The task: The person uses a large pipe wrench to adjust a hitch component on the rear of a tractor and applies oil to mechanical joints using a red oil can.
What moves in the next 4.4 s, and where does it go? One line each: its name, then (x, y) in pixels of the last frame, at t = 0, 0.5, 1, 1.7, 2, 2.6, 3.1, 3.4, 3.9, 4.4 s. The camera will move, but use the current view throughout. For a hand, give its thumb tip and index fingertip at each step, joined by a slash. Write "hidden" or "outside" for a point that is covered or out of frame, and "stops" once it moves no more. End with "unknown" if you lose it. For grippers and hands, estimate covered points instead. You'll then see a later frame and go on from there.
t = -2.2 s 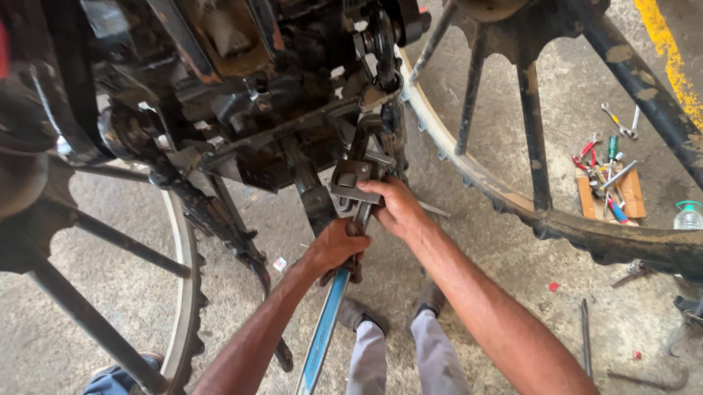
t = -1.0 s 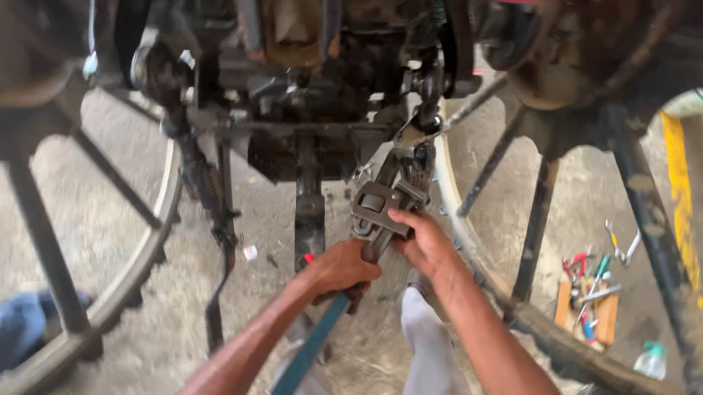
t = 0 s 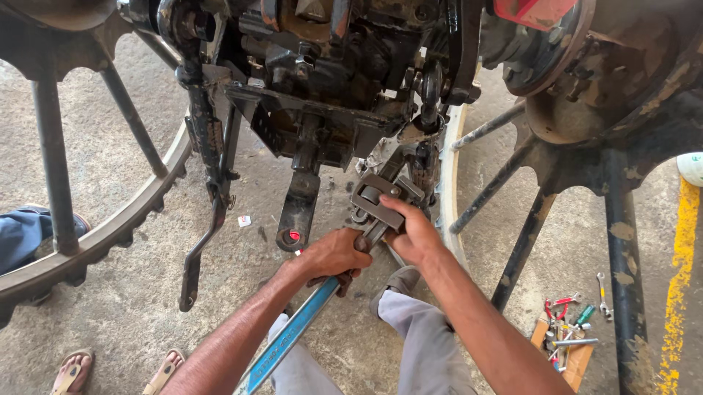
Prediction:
large pipe wrench with blue handle: (343, 270) (345, 268) (346, 262) (344, 252) (345, 255) (333, 234) (356, 269) (358, 276) (351, 304) (366, 294)
dark brown rag: (344, 283) (350, 284) (346, 275) (342, 266) (344, 269) (328, 248) (358, 285) (360, 294) outside outside
left hand: (368, 263)/(359, 263) (369, 261)/(363, 260) (367, 254)/(360, 252) (366, 249)/(359, 247) (367, 252)/(361, 251) (351, 236)/(346, 234) (376, 259)/(369, 257) (388, 262)/(370, 260) (327, 394)/outside (317, 393)/outside
right hand: (383, 200)/(380, 194) (383, 200)/(380, 195) (382, 194)/(386, 185) (388, 197)/(388, 185) (391, 190)/(387, 187) (384, 191)/(383, 181) (392, 201)/(384, 193) (412, 212)/(382, 205) (358, 267)/(349, 275) (326, 344)/(318, 351)

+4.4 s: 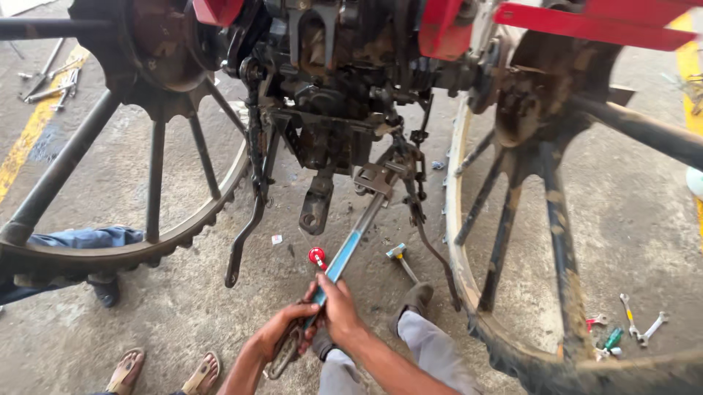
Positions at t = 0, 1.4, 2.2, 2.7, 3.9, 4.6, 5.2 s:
large pipe wrench with blue handle: (351, 241) outside (334, 256) (299, 226) (296, 207) (290, 212) (288, 204)
dark brown rag: (288, 347) outside (295, 307) (227, 260) (258, 235) (242, 248) (242, 238)
left hand: (314, 309)/(315, 325) outside (319, 309)/(311, 316) (256, 264)/(251, 265) (268, 243)/(256, 239) (264, 243)/(251, 241) (259, 237)/(246, 239)
right hand: (323, 277)/(317, 285) outside (344, 224)/(344, 235) (317, 203)/(316, 209) (307, 187)/(308, 191) (309, 186)/(309, 188) (302, 182)/(301, 187)

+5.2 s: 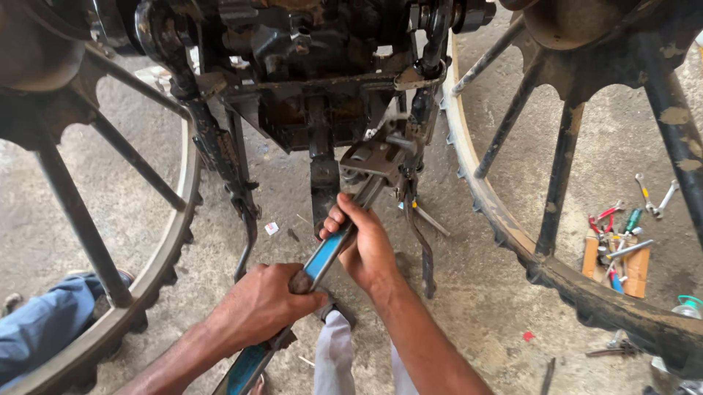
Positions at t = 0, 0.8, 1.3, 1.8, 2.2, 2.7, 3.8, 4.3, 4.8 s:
large pipe wrench with blue handle: (336, 237) (338, 249) (347, 242) (335, 234) (400, 258) (426, 273) (367, 256) (345, 236) (346, 231)
dark brown rag: (292, 309) (288, 245) (354, 190) (353, 182) (380, 208) (391, 221) (346, 220) hidden hidden
left hand: (316, 300)/(297, 306) (316, 205)/(316, 221) (362, 143)/(376, 166) (365, 134)/(383, 165) (393, 154)/(407, 175) (392, 163)/(415, 181) (381, 173)/(372, 188) (338, 284)/(322, 286) (327, 267)/(309, 268)
right hand: (346, 198)/(345, 203) (360, 191)/(352, 210) (365, 191)/(354, 209) (359, 189)/(345, 205) (409, 214)/(399, 228) (422, 224)/(419, 241) (381, 207)/(372, 221) (360, 196)/(350, 206) (357, 198)/(353, 202)

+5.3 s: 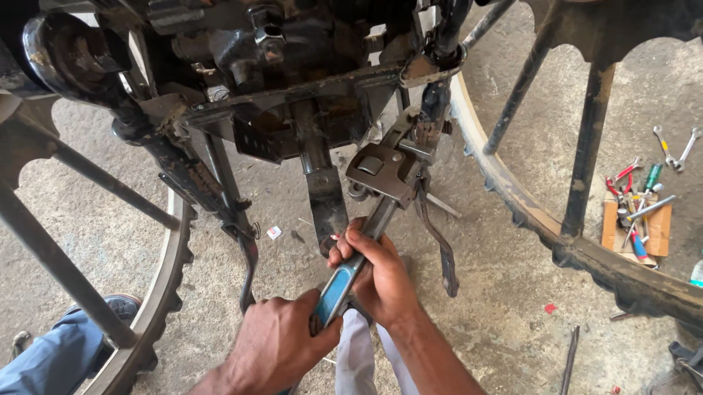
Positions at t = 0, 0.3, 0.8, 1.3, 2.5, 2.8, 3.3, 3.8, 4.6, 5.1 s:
large pipe wrench with blue handle: (349, 268) (339, 271) (390, 294) (330, 288) (338, 276) (337, 282) (364, 296) (463, 286) (462, 287) (431, 286)
dark brown rag: hidden hidden hidden hidden (291, 368) (295, 372) (319, 379) (465, 383) (412, 387) (267, 146)
left hand: (322, 319)/(311, 317) (327, 312)/(308, 315) (399, 365)/(362, 344) (334, 351)/(331, 349) (321, 338)/(315, 330) (323, 344)/(317, 330) (378, 338)/(377, 335) (495, 313)/(495, 313) (460, 343)/(449, 340) (325, 164)/(322, 129)
right hand: (350, 234)/(349, 232) (345, 241)/(342, 237) (382, 245)/(387, 262) (344, 234)/(337, 243) (392, 181)/(390, 171) (396, 187)/(390, 170) (400, 180)/(394, 173) (435, 163)/(423, 163) (433, 235)/(433, 239) (412, 238)/(413, 240)

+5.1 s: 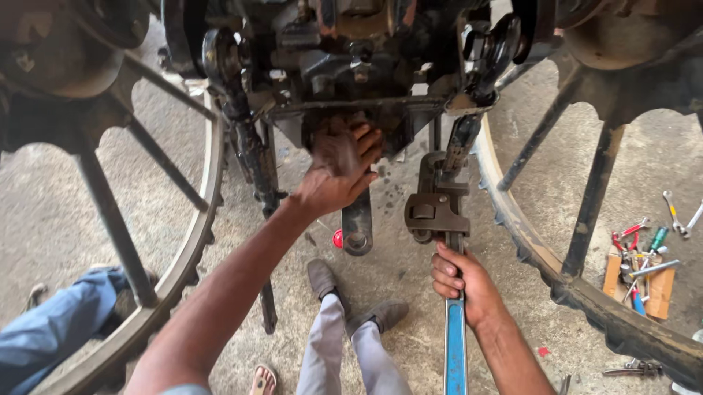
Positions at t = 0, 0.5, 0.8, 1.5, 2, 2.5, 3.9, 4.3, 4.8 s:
large pipe wrench with blue handle: (455, 292) (448, 293) (445, 295) (401, 279) (405, 277) (393, 264) (421, 291) (408, 280) (373, 272)
dark brown rag: (341, 147) (332, 139) (358, 144) (353, 160) stops
left hand: (381, 170)/(383, 141) (328, 141)/(339, 141) (326, 158)/(334, 152) (425, 175)/(431, 186) (442, 174)/(433, 181) (426, 161)/(431, 179) (430, 182)/(442, 201) (432, 171)/(446, 193) (421, 164)/(430, 182)
right hand: (443, 247)/(443, 249) (440, 245)/(438, 249) (438, 245)/(440, 251) (420, 228)/(419, 235) (422, 221)/(405, 220) (412, 218)/(399, 224) (427, 254)/(411, 265) (423, 244)/(410, 253) (392, 233)/(386, 249)

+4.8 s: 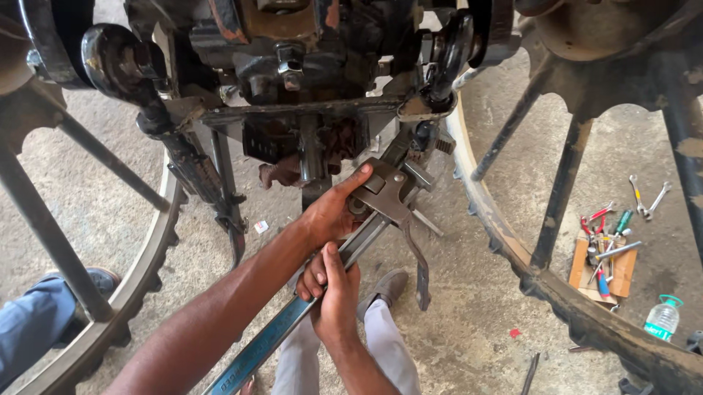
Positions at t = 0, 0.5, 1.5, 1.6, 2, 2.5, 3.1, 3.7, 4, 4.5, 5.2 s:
large pipe wrench with blue handle: (316, 287) (311, 273) (358, 300) (344, 295) (338, 294) (348, 289) (357, 278) (373, 276) (408, 290) (413, 300) (387, 261)
black metal hitch link arm: (411, 244) (411, 244) (411, 244) (411, 244) (411, 244) (411, 244) (429, 228) (465, 214) (467, 217) (487, 228) (487, 228)
left hand: (367, 168)/(379, 187) (371, 169)/(381, 191) (372, 177)/(388, 197) (369, 175)/(387, 195) (374, 177)/(387, 196) (357, 202)/(360, 197) (435, 219)/(435, 214) (431, 210)/(434, 209) (422, 207)/(424, 206) (407, 169)/(422, 180) (426, 158)/(418, 166)
right hand: (334, 246)/(329, 263) (328, 241)/(325, 248) (361, 264)/(358, 281) (351, 259)/(350, 275) (340, 255)/(338, 269) (352, 254)/(353, 279) (361, 250)/(354, 258) (378, 241)/(379, 269) (406, 257)/(412, 281) (417, 261)/(414, 280) (395, 221)/(397, 246)

